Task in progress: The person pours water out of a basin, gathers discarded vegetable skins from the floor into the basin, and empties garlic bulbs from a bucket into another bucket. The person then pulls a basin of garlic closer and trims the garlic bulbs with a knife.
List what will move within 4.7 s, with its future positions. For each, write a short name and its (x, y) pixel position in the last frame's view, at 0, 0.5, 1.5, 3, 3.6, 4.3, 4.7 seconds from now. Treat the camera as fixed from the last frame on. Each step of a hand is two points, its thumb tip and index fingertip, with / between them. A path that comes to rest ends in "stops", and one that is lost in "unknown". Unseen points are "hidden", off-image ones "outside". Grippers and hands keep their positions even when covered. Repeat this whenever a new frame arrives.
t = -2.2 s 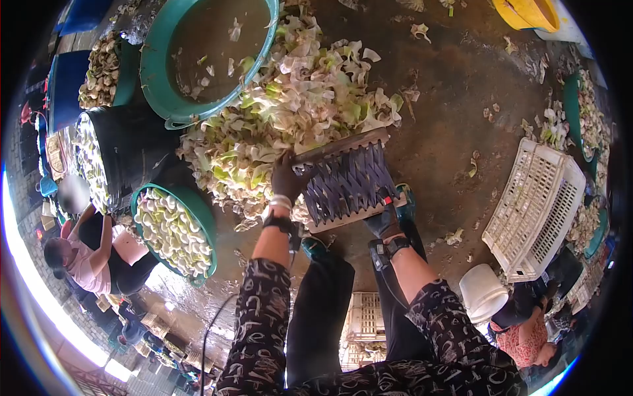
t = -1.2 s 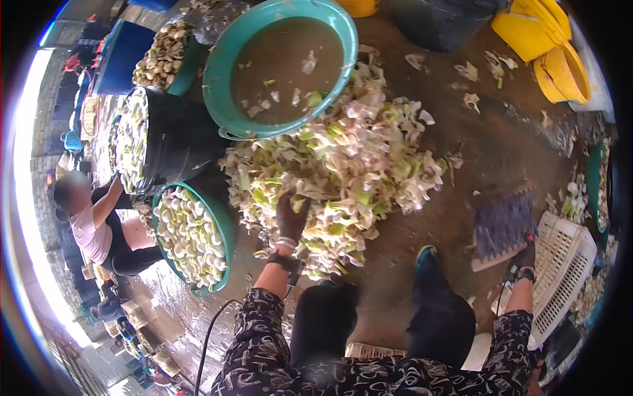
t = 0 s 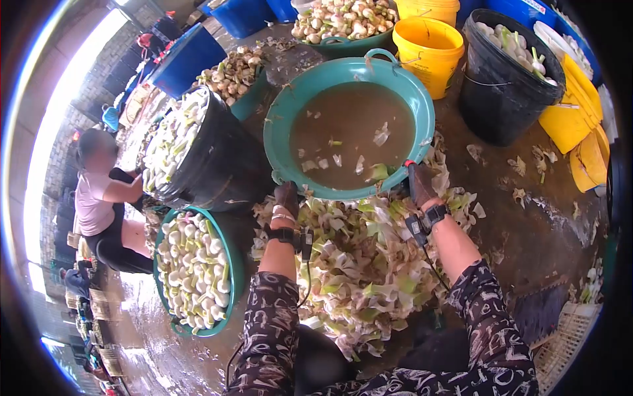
teal plastic basin with handles: (349, 129) (355, 145) (357, 150) (379, 153) (365, 158) (371, 171) (367, 169)
left hand: (295, 181)/(300, 183) (289, 211)/(296, 214) (295, 223)/(291, 215) (336, 221)/(342, 221) (322, 246)/(325, 246) (328, 257)/(341, 254) (326, 267)/(317, 259)
right hand: (409, 162)/(405, 169) (423, 167)/(421, 171) (426, 190)/(424, 191) (469, 168)/(459, 166) (452, 182)/(448, 182) (469, 183)/(463, 163) (446, 187)/(444, 170)

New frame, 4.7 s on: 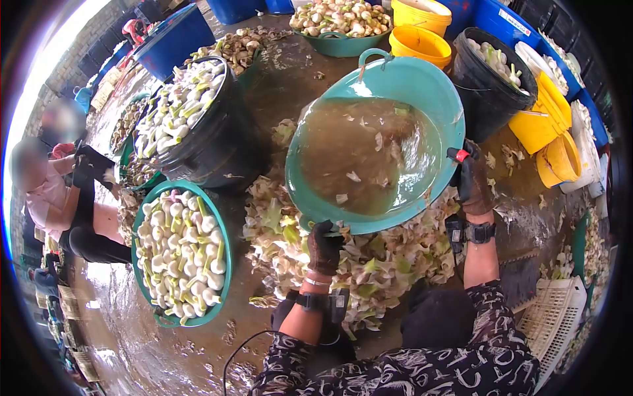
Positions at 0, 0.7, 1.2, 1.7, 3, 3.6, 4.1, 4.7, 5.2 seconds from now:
teal plastic basin with handles: (376, 145) (401, 165) (402, 161) (398, 146) (399, 152) (296, 256) outside outside (228, 386)
left hand: (339, 232)/(331, 224) (372, 231)/(376, 228) (364, 245)/(356, 233) (349, 254)/(353, 248) (349, 253)/(344, 237) outside outside outside (208, 361)/(195, 349)
right hand: (454, 153)/(449, 143) (490, 188)/(483, 176) (490, 180)/(485, 168) (459, 156)/(459, 130) (540, 163)/(527, 141) (522, 343)/(483, 352) unknown

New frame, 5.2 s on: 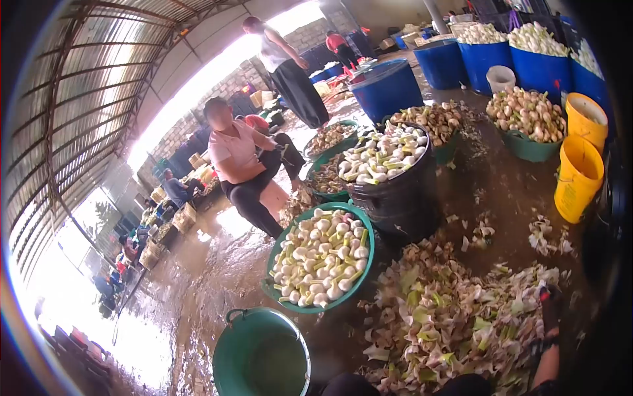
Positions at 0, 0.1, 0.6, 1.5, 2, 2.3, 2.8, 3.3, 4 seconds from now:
heap of discarded garlic skins: (460, 322) (460, 322) (457, 336) (463, 324) (255, 340) (451, 326) (451, 326) (452, 312) (334, 349)
left hand: (287, 323)/(286, 311) (297, 321)/(297, 309) (391, 334)/(388, 319) (449, 348)/(444, 337) (239, 387)/(246, 374) (240, 380)/(237, 375) (368, 307)/(368, 302) (446, 298)/(449, 295) (314, 381)/(315, 370)
right hand: (545, 291)/(549, 286) (554, 300)/(559, 293) (531, 335)/(535, 326) (480, 338)/(473, 329) (258, 368)/(251, 352) (283, 360)/(289, 353) (553, 292)/(555, 291) (472, 302)/(471, 300) (346, 370)/(337, 362)

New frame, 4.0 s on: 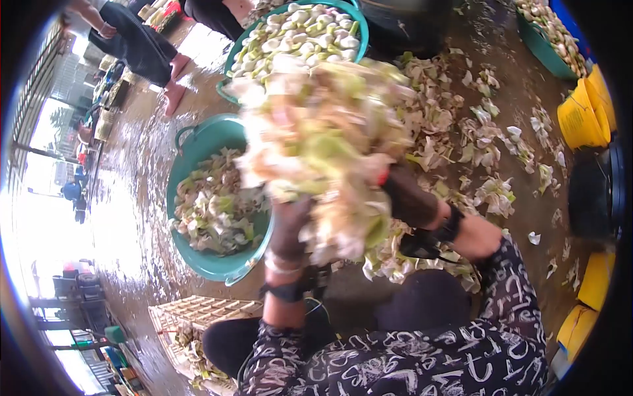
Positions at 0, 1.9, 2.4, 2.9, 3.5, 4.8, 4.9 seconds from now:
heap of discarded garlic skins: (324, 148) (210, 211) (419, 180) (450, 144) (450, 136) (462, 117) (457, 119)
left hand: (300, 202)/(300, 181) (167, 224)/(158, 218) (423, 275)/(441, 268) (442, 217)/(446, 203) (433, 186)/(437, 179) (454, 184)/(454, 175) (449, 181)/(448, 175)
right hand: (363, 173)/(343, 160) (206, 199)/(218, 195) (507, 259)/(500, 270) (499, 195)/(497, 195) (465, 163)/(468, 168) (549, 199)/(544, 207) (561, 239)/(560, 247)

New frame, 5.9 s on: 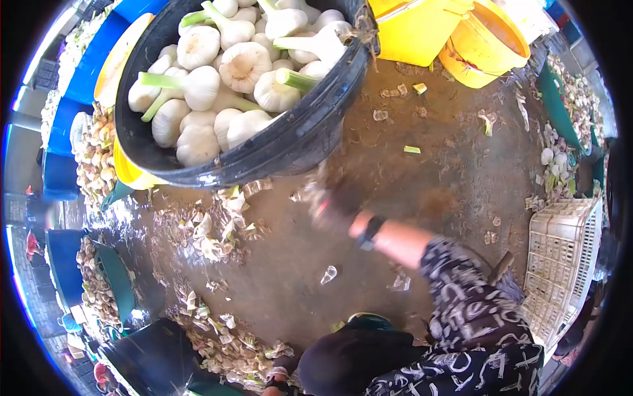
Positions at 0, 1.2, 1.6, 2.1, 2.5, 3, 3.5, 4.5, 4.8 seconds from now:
heap of discarded garlic skins: (232, 351) (232, 351) (232, 351) (232, 351) (238, 367) (246, 369) (257, 363) (269, 362) (257, 369)
small white garlic bulb: hidden hidden (296, 315) (215, 336) (199, 277) hidden hidden hidden hidden
right hand: (318, 203)/(326, 189) (198, 231)/(206, 208) (206, 267)/(207, 255) (222, 321)/(225, 317) (199, 281)/(198, 280) (94, 198)/(103, 199) (169, 254)/(181, 236) (191, 272)/(199, 246) (156, 208)/(160, 185)

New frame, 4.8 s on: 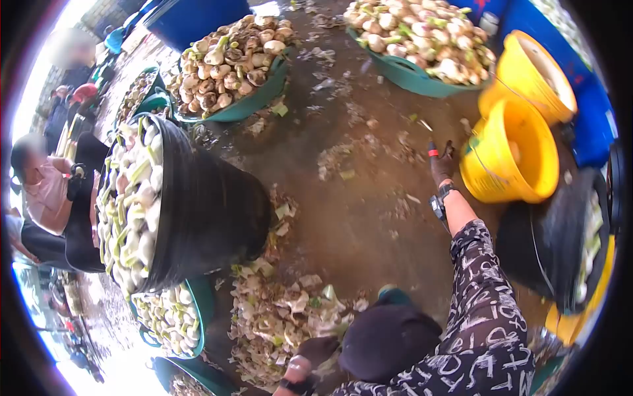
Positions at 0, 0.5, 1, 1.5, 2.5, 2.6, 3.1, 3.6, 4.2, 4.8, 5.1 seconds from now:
teal plastic basin with handles: (193, 378) (193, 378) (193, 378) (193, 378) (193, 378) (193, 378) (193, 378) (193, 378) (193, 378) outside outside
heap of discarded garlic skins: (282, 322) (283, 332) (283, 332) (283, 332) (280, 333) (284, 332) (297, 323) (314, 324) (314, 319) (307, 322) (300, 333)
left hand: (335, 344)/(330, 342) (169, 327)/(162, 324) (143, 300)/(129, 299) (159, 292)/(128, 297) (210, 378)/(198, 372) (234, 386)/(229, 382) (246, 353)/(242, 352) (210, 351)/(201, 351) outside outside outside
right hand: (430, 146)/(450, 143) (314, 180)/(309, 176) (313, 118)/(318, 101) (252, 134)/(254, 117) (252, 307)/(252, 298) (256, 280)/(256, 266) (244, 313)/(247, 305) (271, 309)/(269, 290) (294, 297)/(295, 281) (286, 304)/(291, 294) (289, 327)/(288, 311)

